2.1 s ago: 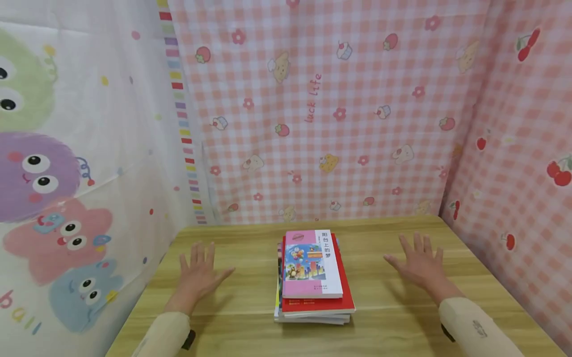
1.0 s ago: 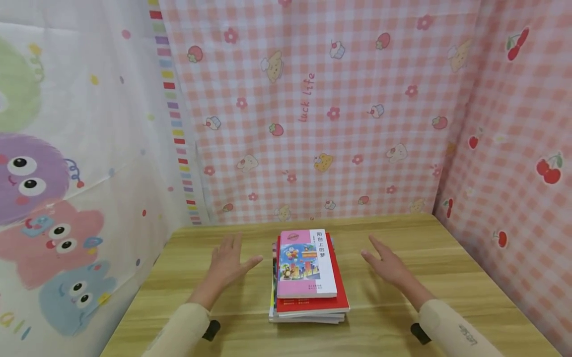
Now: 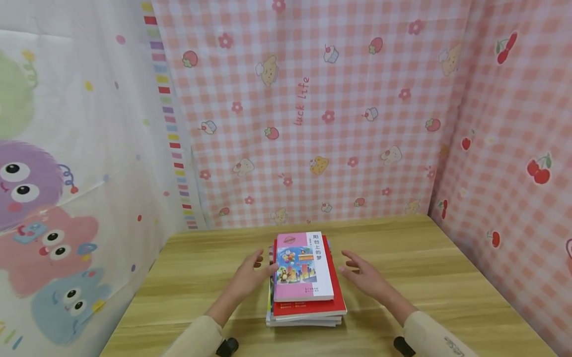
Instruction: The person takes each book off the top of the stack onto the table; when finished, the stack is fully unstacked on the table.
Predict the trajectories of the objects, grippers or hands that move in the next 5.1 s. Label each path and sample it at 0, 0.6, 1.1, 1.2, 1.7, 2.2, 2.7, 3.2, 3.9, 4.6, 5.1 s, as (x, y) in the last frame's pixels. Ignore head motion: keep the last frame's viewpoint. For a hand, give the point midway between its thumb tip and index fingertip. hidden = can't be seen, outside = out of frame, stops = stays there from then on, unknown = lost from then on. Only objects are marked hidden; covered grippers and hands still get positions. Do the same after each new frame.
pink book with colorful cartoon cover: (303, 265) (302, 265) (303, 264) (303, 264) (302, 264) (297, 264) (291, 266) (272, 256) (217, 242) (197, 252) (195, 253)
left hand: (269, 253) (277, 264) (282, 271) (282, 272) (281, 273) (275, 273) (269, 272) (251, 267) (200, 254) (181, 261) (175, 257)
right hand: (336, 255) (331, 267) (329, 272) stops

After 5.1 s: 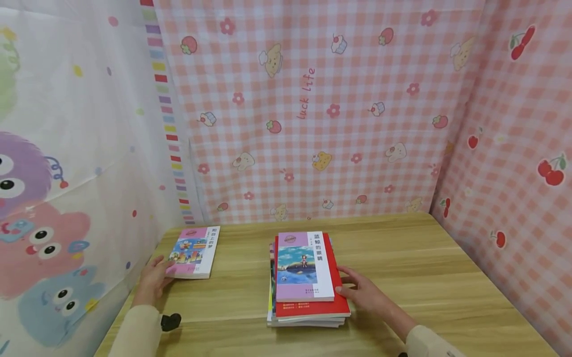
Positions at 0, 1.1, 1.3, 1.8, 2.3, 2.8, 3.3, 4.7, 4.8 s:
lilac book with blue whale cover: (304, 265) (304, 265) (304, 265) (304, 265) (304, 265) (304, 265) (303, 265) (289, 263) (287, 264)
left hand: (171, 254) (179, 239) (193, 235) (231, 239) (258, 253) (275, 268) (281, 275) (264, 268) (261, 269)

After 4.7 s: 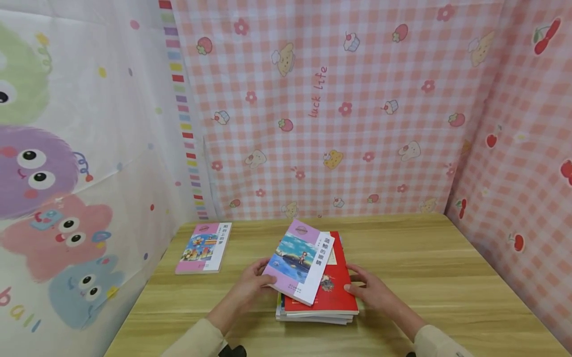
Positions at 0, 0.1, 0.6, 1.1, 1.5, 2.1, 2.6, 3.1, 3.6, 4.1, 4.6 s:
lilac book with blue whale cover: (299, 260) (297, 261) (278, 248) (259, 235) (248, 228) (248, 241) stops
left hand: (273, 264) (271, 264) (259, 258) (242, 245) (232, 237) (235, 245) (234, 247) (242, 236) (251, 237) (263, 247) (278, 266)

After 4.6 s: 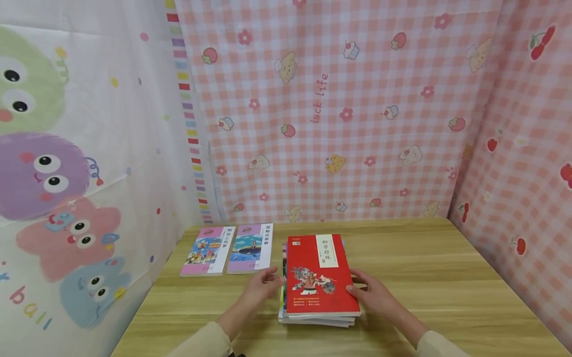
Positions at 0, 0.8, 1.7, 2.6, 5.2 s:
red book with cream title label: (319, 273) (310, 274) (305, 274) (278, 267) (190, 312)
left hand: (280, 269) (283, 281) (275, 277) (248, 274) (161, 316)

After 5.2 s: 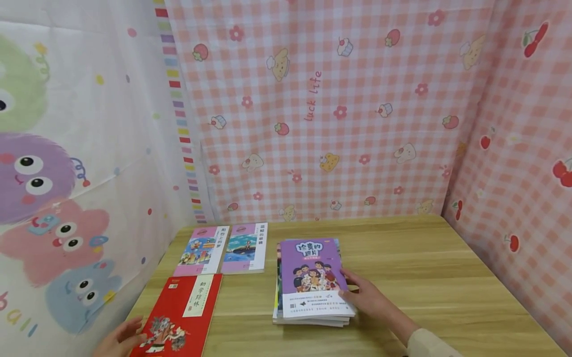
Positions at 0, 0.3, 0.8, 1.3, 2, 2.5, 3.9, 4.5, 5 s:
purple book with cartoon family: (314, 276) (314, 276) (314, 276) (314, 276) (302, 281) (300, 282) (287, 284) (266, 274) (229, 285)
left hand: (153, 319) (165, 306) (200, 283) (237, 272) (278, 278) (277, 281) (262, 282) (239, 276) (203, 289)
right hand: (336, 276) (336, 276) (337, 274) (336, 275) (335, 279) (335, 279) (328, 284) stops

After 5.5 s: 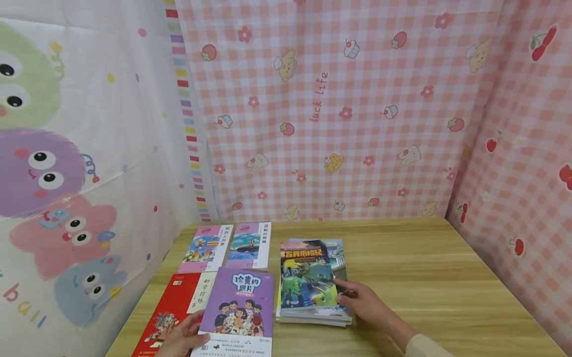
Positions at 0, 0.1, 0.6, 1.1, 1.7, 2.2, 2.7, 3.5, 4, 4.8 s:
left hand: (211, 314) (214, 316) (219, 316) (216, 314) (211, 296) (211, 278) (204, 283) (237, 265) (272, 268) (288, 275)

